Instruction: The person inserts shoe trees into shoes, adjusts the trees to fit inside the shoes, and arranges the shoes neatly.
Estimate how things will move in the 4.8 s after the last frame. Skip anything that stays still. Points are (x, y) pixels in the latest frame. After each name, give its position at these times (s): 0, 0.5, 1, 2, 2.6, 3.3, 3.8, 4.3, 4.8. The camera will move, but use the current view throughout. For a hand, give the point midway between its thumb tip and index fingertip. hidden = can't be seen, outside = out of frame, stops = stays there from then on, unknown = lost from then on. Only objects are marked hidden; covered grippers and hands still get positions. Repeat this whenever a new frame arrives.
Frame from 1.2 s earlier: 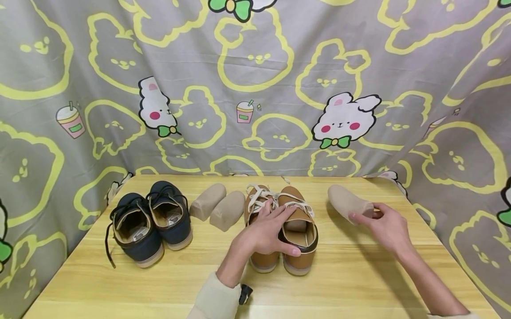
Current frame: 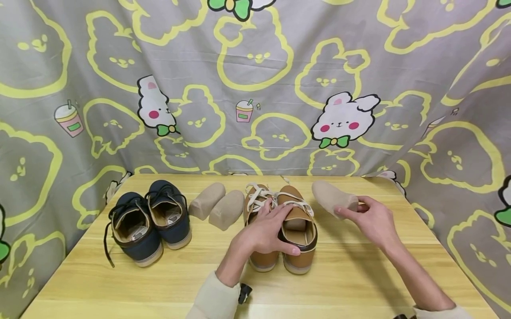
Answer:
beige shoe tree: (334, 199) (330, 196) (327, 194) (320, 194) (316, 196) (305, 200) (297, 206) (289, 218) (283, 226)
right hand: (345, 206) (341, 202) (338, 201) (331, 201) (328, 203) (318, 207) (311, 209) (302, 221) (297, 225)

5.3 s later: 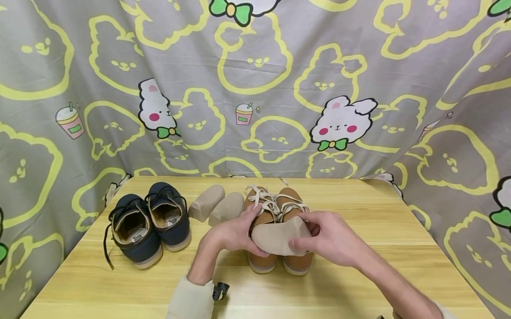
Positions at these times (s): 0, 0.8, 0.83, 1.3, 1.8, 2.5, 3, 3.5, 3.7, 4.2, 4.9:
beige shoe tree: (279, 237) (276, 236) (276, 236) (271, 234) (267, 233) (265, 230) (262, 227) stops
right hand: (291, 237) (288, 238) (287, 237) (282, 236) (274, 235) (267, 227) (262, 230) (269, 214) stops

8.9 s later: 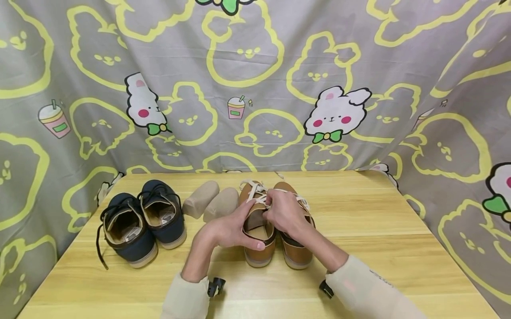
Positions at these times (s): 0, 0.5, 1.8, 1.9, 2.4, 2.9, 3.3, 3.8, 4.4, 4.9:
right hand: (267, 213) (268, 213) (269, 214) (269, 214) (269, 213) (267, 211) (265, 211) (270, 203) (295, 189) (302, 200)

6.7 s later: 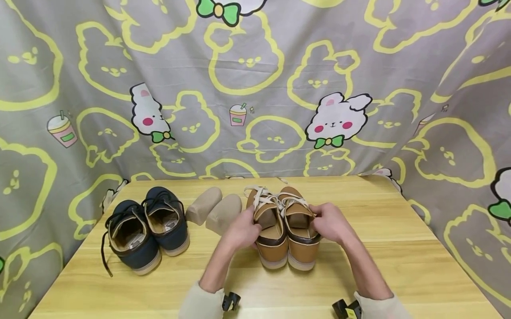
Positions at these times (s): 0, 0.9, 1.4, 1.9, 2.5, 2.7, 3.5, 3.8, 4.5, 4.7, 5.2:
brown shoe with white laces: (269, 227) (325, 216) (336, 205) stops
brown shoe with white laces: (299, 228) (354, 217) (367, 206) stops
left hand: (260, 218) (312, 206) (326, 193) (328, 194) (309, 203) (272, 192) (114, 193) (104, 206) (118, 235) (117, 246) (121, 249)
right hand: (311, 219) (370, 203) (382, 193) (384, 191) unknown

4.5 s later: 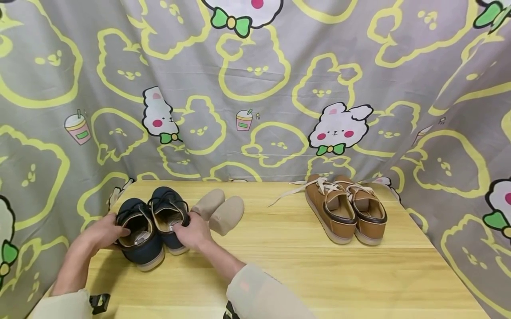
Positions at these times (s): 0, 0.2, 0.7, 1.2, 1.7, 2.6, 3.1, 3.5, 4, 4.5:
navy shoe with dark laces: (140, 235) (141, 235) (145, 238) (146, 228) (168, 205) (259, 218) (267, 232) (264, 230) (262, 231) (258, 232)
navy shoe with dark laces: (170, 220) (171, 221) (174, 225) (179, 218) (201, 200) (285, 216) (294, 231) stops
left hand: (125, 231) (124, 241) (128, 245) (128, 227) (150, 196) (242, 201) (253, 217) (255, 217) (252, 217) (249, 219)
right hand: (177, 221) (177, 222) (179, 232) (184, 230) (206, 213) (294, 227) (302, 241) (300, 238) (306, 235) (310, 231)

